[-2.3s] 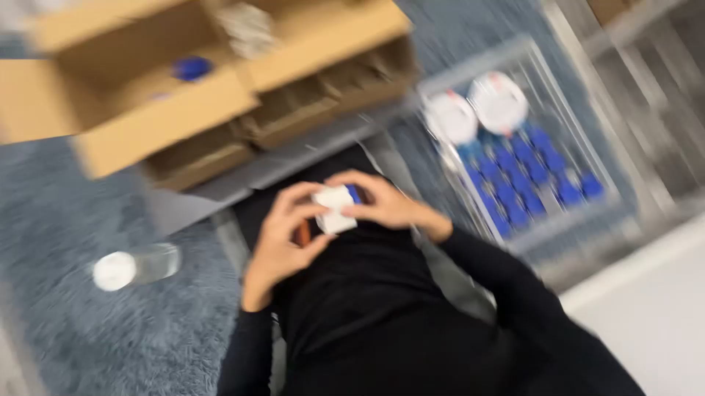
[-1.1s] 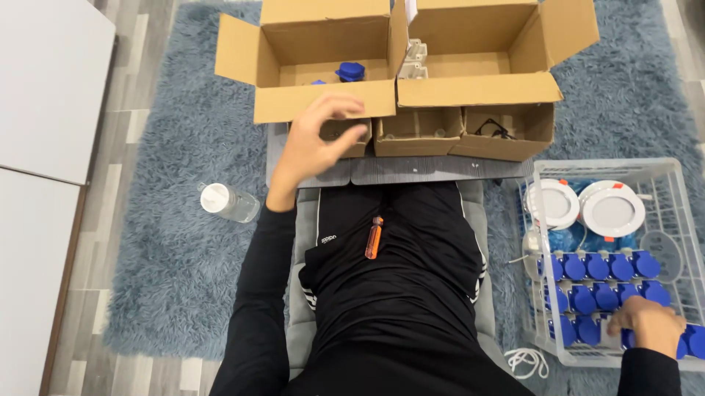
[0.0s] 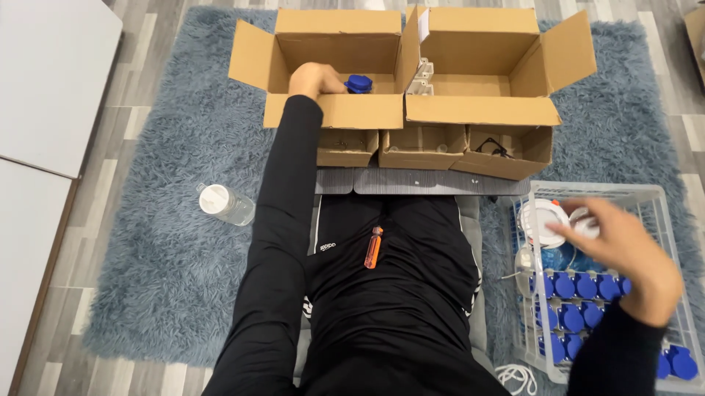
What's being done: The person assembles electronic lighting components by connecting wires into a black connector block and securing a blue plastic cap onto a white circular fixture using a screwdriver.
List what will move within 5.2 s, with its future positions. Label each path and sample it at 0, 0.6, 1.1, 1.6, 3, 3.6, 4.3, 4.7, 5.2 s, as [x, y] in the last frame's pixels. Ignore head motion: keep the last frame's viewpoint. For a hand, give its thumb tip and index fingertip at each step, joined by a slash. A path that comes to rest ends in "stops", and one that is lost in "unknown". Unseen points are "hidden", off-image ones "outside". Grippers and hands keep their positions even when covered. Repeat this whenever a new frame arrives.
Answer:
blue cap with black connector block: hidden [352, 58] [402, 170] [412, 195] [390, 186] [391, 196] [399, 187] [394, 182] [394, 181]
thin black gasket ring: hidden hidden hidden hidden [483, 141] [429, 183] [405, 191] [394, 188] [394, 187]
left hand: [344, 98]/[335, 96] [357, 67]/[357, 47] [406, 180]/[411, 155] [414, 200]/[422, 180] [396, 199]/[403, 196] [421, 203]/[421, 183] [395, 196]/[397, 195] [388, 192]/[389, 191] [384, 185]/[386, 185]
right hand: [548, 228]/[558, 209] [493, 146]/[489, 152] [464, 141]/[476, 147] [460, 139]/[484, 143] [493, 147]/[489, 134] [450, 182]/[439, 175] [417, 195]/[416, 191] [408, 193]/[406, 191] [406, 186]/[403, 185]

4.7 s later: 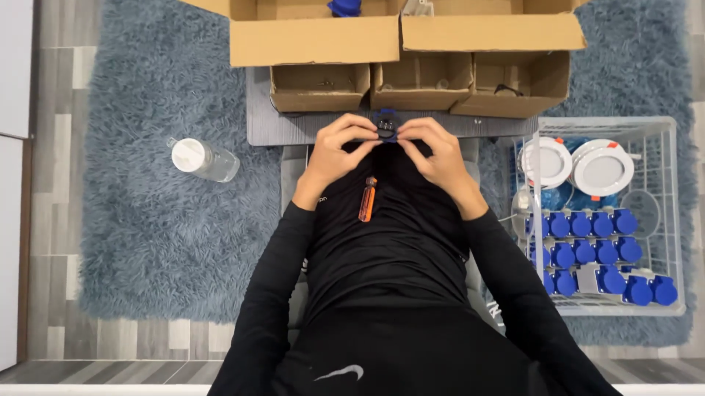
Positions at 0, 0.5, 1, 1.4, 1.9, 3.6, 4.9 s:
blue cap with black connector block: [386, 128] [385, 127] [387, 128] [387, 130] [385, 128] [378, 142] [390, 143]
white square socket housing: hidden hidden hidden hidden hidden outside [392, 161]
left hand: [378, 139]/[379, 139] [374, 131]/[377, 131] [376, 135]/[378, 136] [375, 140]/[376, 142] [386, 148]/[372, 121] [377, 159]/[379, 126] [399, 166]/[394, 124]
right hand: [401, 139]/[399, 137] [399, 132]/[396, 130] [398, 135]/[396, 133] [399, 139]/[396, 138] [399, 139]/[397, 136] outside [397, 169]/[409, 129]

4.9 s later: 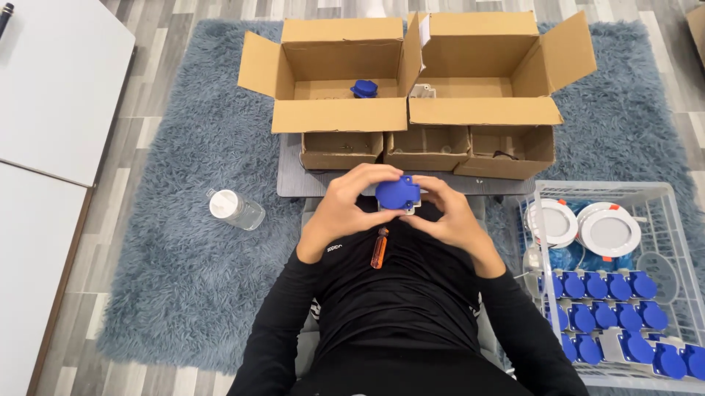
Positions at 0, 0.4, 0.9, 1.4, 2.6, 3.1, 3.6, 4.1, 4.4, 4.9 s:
blue cap with black connector block: [397, 194] [399, 195] [395, 187] [374, 184] [363, 183] [363, 180] [366, 180] [368, 180] [371, 183] [379, 187]
white square socket housing: [399, 209] [397, 206] [390, 172] [379, 169] [372, 169] [376, 172] stops
left hand: [403, 212]/[399, 177] [404, 212]/[402, 181] [401, 201]/[395, 157] [386, 183]/[376, 157] [373, 176]/[365, 161] [373, 173]/[368, 161] [377, 173]/[373, 161] [380, 176]/[375, 162] [385, 180]/[380, 163] [398, 191]/[384, 165]
right hand: [404, 218]/[413, 184] [402, 213]/[414, 173] [398, 206]/[408, 174] [408, 149]/[411, 141] [390, 151]/[410, 136] [405, 151]/[404, 136] [400, 184]/[399, 170] [399, 184]/[398, 174] [397, 187]/[396, 175] [405, 182]/[404, 172]

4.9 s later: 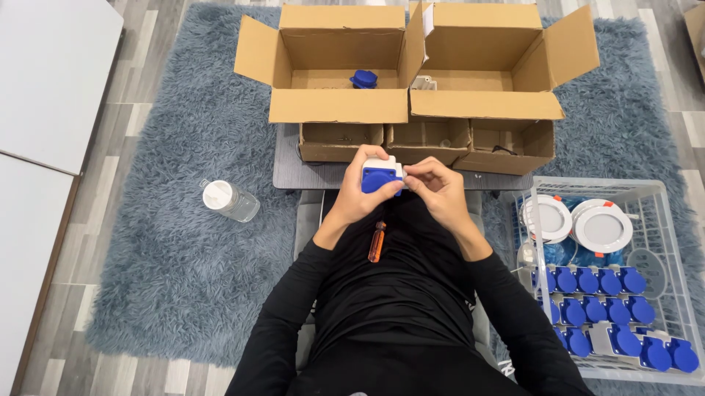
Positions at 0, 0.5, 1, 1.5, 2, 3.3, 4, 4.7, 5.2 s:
orange-handled screwdriver: [377, 242] [377, 242] [377, 242] [377, 242] [388, 228] [403, 120] [462, 107] [470, 105] [470, 107]
blue cap with black connector block: [380, 181] [402, 195] [404, 216] [389, 186] [386, 176] [386, 171] stops
white square socket housing: [383, 166] [401, 177] [407, 196] [402, 182] [375, 183] stops
left hand: [400, 186]/[386, 159] [423, 199]/[404, 169] [412, 218]/[421, 194] [405, 189]/[402, 168] [397, 194]/[387, 161] [369, 150]/[359, 128] [361, 135]/[361, 125] [355, 129]/[357, 126] [356, 125]/[356, 119]
right hand: [406, 177]/[405, 167] [417, 166]/[413, 172] [411, 173]/[397, 188] [387, 236]/[376, 223] [390, 232]/[381, 220] [395, 125]/[405, 94] [458, 104]/[496, 74] [470, 101]/[510, 75] [470, 102]/[510, 78]

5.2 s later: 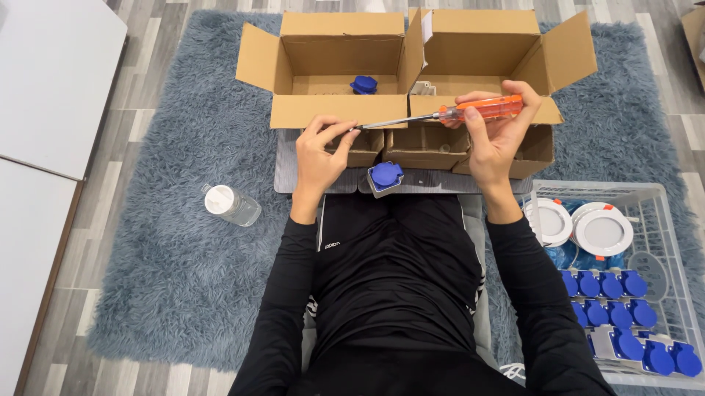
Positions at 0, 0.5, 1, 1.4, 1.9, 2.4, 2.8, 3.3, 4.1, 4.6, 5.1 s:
orange-handled screwdriver: [468, 111] [473, 111] [487, 103] [470, 115] [440, 124] [434, 125] [430, 130] [433, 130] [428, 132] [425, 132] [420, 131]
small metal screw: [355, 129] [349, 128] [366, 146] [402, 173] [399, 176] [399, 179] hidden hidden hidden hidden hidden
left hand: [356, 129]/[356, 123] [347, 131]/[347, 122] [369, 152]/[369, 146] [393, 188]/[390, 164] [393, 195]/[394, 168] [399, 202]/[393, 172] stops
right hand: [469, 106]/[508, 83] [479, 108]/[521, 84] [494, 99]/[532, 65] [464, 118]/[491, 80] [436, 132]/[444, 88] [411, 134]/[429, 89] [433, 141]/[420, 96] [402, 134]/[422, 91] [399, 141]/[416, 96] [414, 146]/[411, 99] [411, 141]/[407, 98]

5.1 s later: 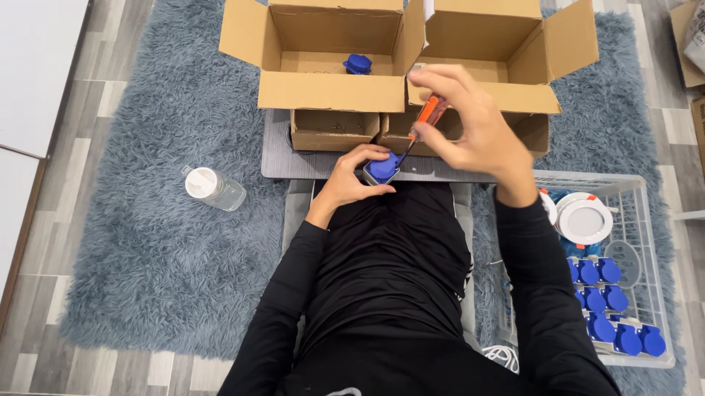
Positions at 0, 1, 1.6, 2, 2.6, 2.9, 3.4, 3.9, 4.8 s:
orange-handled screwdriver: [426, 114] [430, 123] [426, 119] [430, 120] [430, 138] [429, 123] [430, 118] [466, 101] [407, 119]
right hand: [415, 125]/[413, 77] [433, 135]/[411, 78] [404, 125]/[408, 79] [416, 135]/[411, 89] [431, 144]/[407, 108] [419, 138]/[411, 94] [409, 136]/[420, 82] [455, 98]/[482, 69] [395, 118]/[412, 100]

